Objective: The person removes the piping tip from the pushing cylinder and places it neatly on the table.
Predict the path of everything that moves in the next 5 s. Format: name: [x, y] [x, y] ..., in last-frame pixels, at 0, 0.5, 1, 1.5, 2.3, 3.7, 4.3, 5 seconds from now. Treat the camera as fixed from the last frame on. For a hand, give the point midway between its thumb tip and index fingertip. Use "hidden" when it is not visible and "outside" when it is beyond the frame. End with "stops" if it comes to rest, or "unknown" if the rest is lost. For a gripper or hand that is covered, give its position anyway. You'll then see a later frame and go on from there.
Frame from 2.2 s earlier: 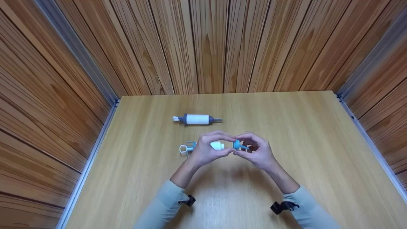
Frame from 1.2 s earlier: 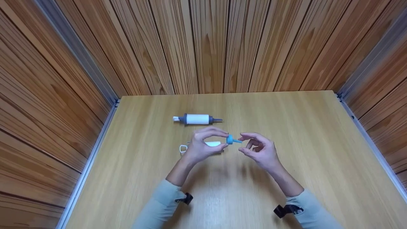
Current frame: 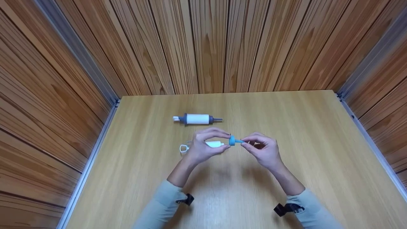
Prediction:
blue piping tip: [238, 141] [238, 142] [230, 142] [230, 142] [230, 142] [234, 143] [234, 141] [238, 141]
blue screw ring: [232, 141] [234, 142] [235, 142] [236, 142] [236, 141] [240, 141] [242, 141] [253, 141]
right hand: [245, 143] [244, 143] [242, 144] [243, 144] [243, 141] [245, 142] [248, 142] [258, 142]

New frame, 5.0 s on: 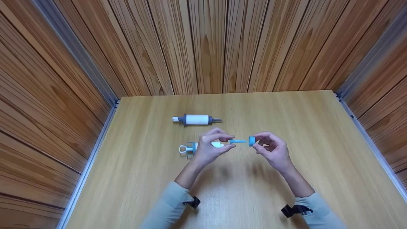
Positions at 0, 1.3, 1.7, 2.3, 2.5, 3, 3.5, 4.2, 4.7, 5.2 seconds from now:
blue piping tip: [237, 141] [246, 140] [250, 138] [257, 143] [258, 144] [260, 145] stops
blue screw ring: [252, 141] [277, 139] [277, 138] [277, 138] [277, 138] [279, 140] [281, 143] [283, 146] stops
left hand: [238, 142] [246, 140] [250, 138] [258, 144] [259, 144] [261, 145] stops
right hand: [257, 142] [282, 140] [282, 139] [283, 139] [282, 139] [284, 140] [285, 143] [287, 145] stops

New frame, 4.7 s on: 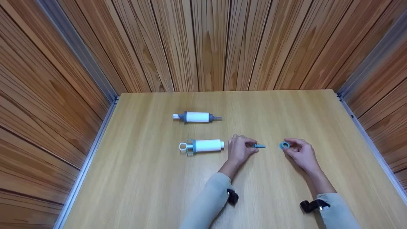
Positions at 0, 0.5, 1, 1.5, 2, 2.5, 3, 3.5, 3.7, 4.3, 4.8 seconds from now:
left hand: [260, 146] [260, 146] [259, 146] [260, 145] [261, 138] [254, 128] [239, 120] [224, 116] [219, 114] [204, 115] [202, 119]
right hand: [288, 145] [288, 145] [288, 145] [287, 144] [287, 144] [288, 142] [290, 137] [285, 136] [283, 137] [281, 135] [285, 133]

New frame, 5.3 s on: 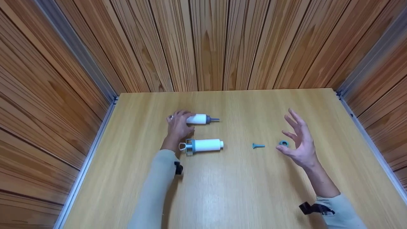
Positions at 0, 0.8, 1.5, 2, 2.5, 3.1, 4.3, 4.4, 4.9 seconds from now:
white piping cylinder with gray nozzle: [196, 119] [194, 123] [194, 122] [195, 122] [198, 124] [206, 131] [220, 134] [222, 134] [227, 136]
left hand: [198, 121] [195, 123] [195, 122] [195, 122] [198, 124] [206, 130] [221, 133] [221, 133] [226, 135]
right hand: [286, 130] [282, 129] [271, 137] [267, 136] [261, 136] [255, 137] [249, 138] stops

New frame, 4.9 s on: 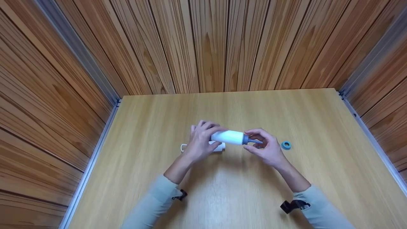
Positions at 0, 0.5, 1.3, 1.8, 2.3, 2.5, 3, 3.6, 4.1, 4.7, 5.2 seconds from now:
white piping cylinder with gray nozzle: [228, 137] [229, 137] [229, 143] [228, 143] [227, 143] [228, 143] [228, 145] [228, 145] [227, 145] [230, 147] [231, 148]
left hand: [228, 136] [229, 137] [236, 145] [235, 146] [234, 146] [235, 145] [235, 147] [234, 147] [234, 147] [237, 149] [239, 149]

